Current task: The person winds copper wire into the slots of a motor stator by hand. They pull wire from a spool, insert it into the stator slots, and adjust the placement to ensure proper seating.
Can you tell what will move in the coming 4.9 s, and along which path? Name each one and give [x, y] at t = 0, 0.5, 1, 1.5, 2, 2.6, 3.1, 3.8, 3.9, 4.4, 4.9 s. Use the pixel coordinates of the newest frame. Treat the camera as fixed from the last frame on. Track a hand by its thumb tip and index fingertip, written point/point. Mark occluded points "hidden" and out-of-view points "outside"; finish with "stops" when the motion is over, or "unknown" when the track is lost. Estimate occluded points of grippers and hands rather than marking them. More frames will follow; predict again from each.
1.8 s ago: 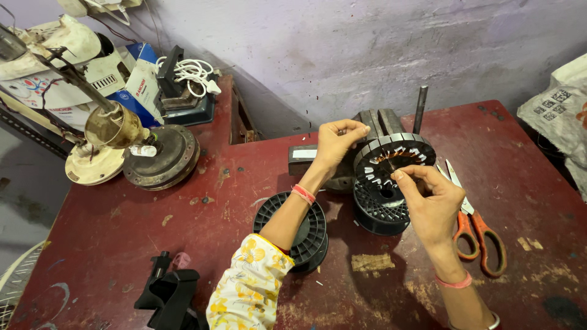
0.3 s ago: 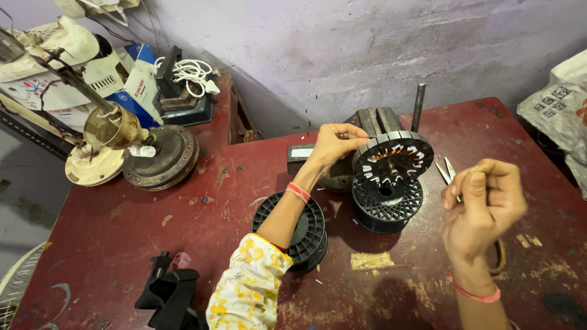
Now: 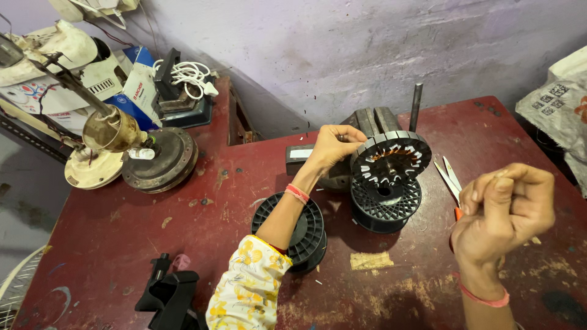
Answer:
thin copper wire: [427, 171] [375, 158] [373, 157] [382, 161] [388, 169] [393, 179] [396, 179] [393, 180] [393, 180] [390, 181] [397, 181]
left hand: [363, 145]/[363, 141] [363, 145]/[362, 142] [358, 150]/[360, 141] [358, 153]/[357, 149] [361, 153]/[372, 146] [365, 138]/[359, 155] [373, 154]/[373, 139] [377, 157]/[374, 145] [375, 156]/[372, 145] [376, 160]/[374, 145] [360, 140]/[369, 122]
right hand: [503, 173]/[499, 178] [382, 185]/[379, 160] [384, 182]/[379, 158] [393, 180]/[401, 166] [392, 180]/[397, 181] [406, 196]/[407, 202] [412, 200]/[412, 206] [407, 204]/[408, 207] [406, 205]/[407, 208] [403, 207]/[402, 211] [408, 202]/[412, 208]

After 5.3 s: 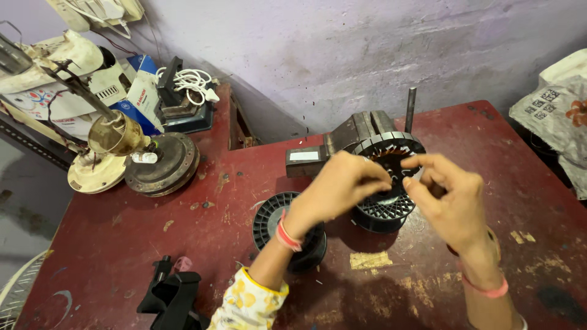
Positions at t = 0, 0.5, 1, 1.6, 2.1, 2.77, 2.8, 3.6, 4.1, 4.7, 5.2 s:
thin copper wire: [394, 179] [364, 157] [363, 158] [362, 159] [372, 155] [377, 162] [378, 162] [377, 159] [368, 161] [369, 163] [373, 171]
left hand: [387, 188]/[389, 181] [354, 136]/[353, 138] [353, 138]/[353, 140] [353, 140]/[353, 142] [357, 140]/[356, 142] [361, 143]/[361, 143] [360, 144]/[360, 144] [359, 147]/[357, 144] [354, 149]/[350, 140] [357, 146]/[350, 141] [360, 145]/[355, 140]
right hand: [409, 180]/[408, 164] [380, 163]/[374, 162] [373, 167]/[376, 161] [370, 167]/[373, 161] [383, 155]/[386, 151] [387, 165]/[391, 162] [388, 164]/[393, 161] [407, 167]/[400, 169] [380, 170]/[378, 158] [372, 169]/[374, 162] [381, 185]/[378, 177]

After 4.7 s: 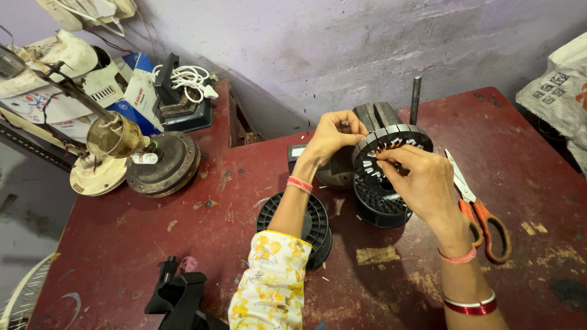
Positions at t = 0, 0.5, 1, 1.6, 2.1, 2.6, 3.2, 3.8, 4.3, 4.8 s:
thin copper wire: [375, 156] [379, 165] [383, 178] [387, 172] [396, 175] [383, 158] [375, 155] [374, 151] [373, 149] [370, 145]
left hand: [362, 138]/[355, 133] [365, 137]/[360, 132] [362, 140]/[363, 134] [369, 118]/[364, 119] [388, 181]/[405, 166] [377, 149]/[380, 153] [365, 124]/[367, 126] [349, 118]/[348, 116] [345, 115]/[345, 119] [348, 112]/[351, 118]
right hand: [379, 162]/[381, 155] [389, 180]/[386, 171] [385, 206]/[383, 197] [392, 202]/[390, 195] [409, 179]/[406, 168] [393, 161]/[385, 141] [387, 166]/[382, 161] [390, 166]/[389, 164] [399, 153]/[390, 161] [394, 165]/[386, 159]

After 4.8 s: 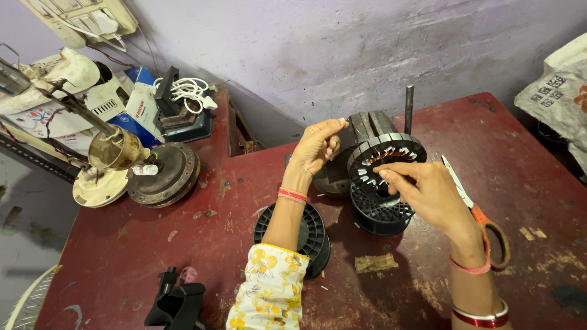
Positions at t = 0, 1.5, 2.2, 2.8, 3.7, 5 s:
thin copper wire: [363, 154] [368, 159] [374, 162] [393, 160] [358, 162] [382, 177]
left hand: [340, 122]/[345, 127] [353, 129]/[352, 135] [358, 134]/[355, 141] [361, 143]/[359, 143] [351, 147]/[354, 132] [356, 150]/[355, 144]
right hand: [387, 174]/[379, 168] [386, 176]/[380, 171] [387, 169]/[385, 162] [426, 149]/[413, 154] [370, 173]/[371, 164] [392, 193]/[391, 183]

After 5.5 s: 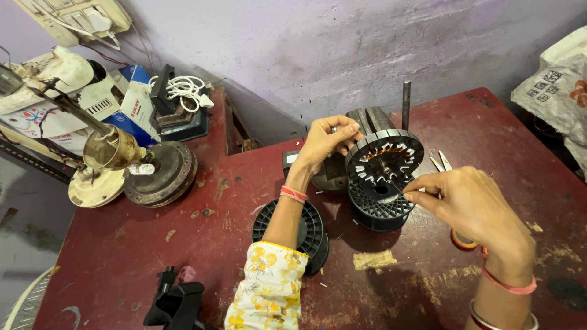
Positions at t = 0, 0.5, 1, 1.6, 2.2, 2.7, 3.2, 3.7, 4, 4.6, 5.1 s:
thin copper wire: [392, 181] [389, 186] [384, 182] [392, 173] [377, 171] [368, 154] [371, 155] stops
left hand: [355, 128]/[357, 130] [364, 154]/[366, 134] [365, 147]/[366, 132] [377, 160]/[384, 145] [365, 199]/[375, 200] [357, 134]/[359, 139] [357, 132]/[357, 135] [359, 139]/[358, 139] [357, 144]/[355, 140] [361, 142]/[357, 137] [363, 137]/[359, 136]
right hand: [408, 196]/[410, 190] [403, 219]/[400, 210] [396, 218]/[395, 208] [401, 188]/[407, 182] [398, 164]/[385, 143] [382, 164]/[376, 156] [383, 162]/[382, 156] [383, 165]/[382, 157] [382, 168]/[382, 160] stops

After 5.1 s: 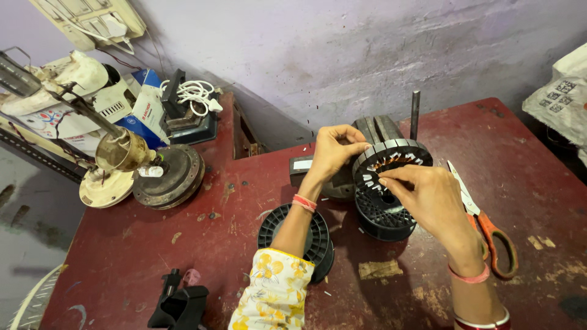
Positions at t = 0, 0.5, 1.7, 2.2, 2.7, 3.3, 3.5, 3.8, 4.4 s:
thin copper wire: [376, 167] [386, 166] [394, 176] [394, 174] [426, 168] [378, 161] [375, 157] [373, 161] [376, 156]
left hand: [367, 146]/[363, 145] [369, 151]/[367, 147] [360, 156]/[365, 150] [364, 127]/[361, 126] [408, 182]/[414, 178] [368, 167]/[376, 153] [365, 150]/[366, 140] [365, 148]/[358, 143] [366, 142]/[360, 141]
right hand: [384, 182]/[385, 173] [400, 173]/[401, 165] [412, 185]/[406, 195] [416, 185]/[408, 189] [460, 153]/[450, 152] [390, 165]/[381, 158] [387, 167]/[381, 161] [391, 163]/[387, 156] [386, 164]/[391, 158]

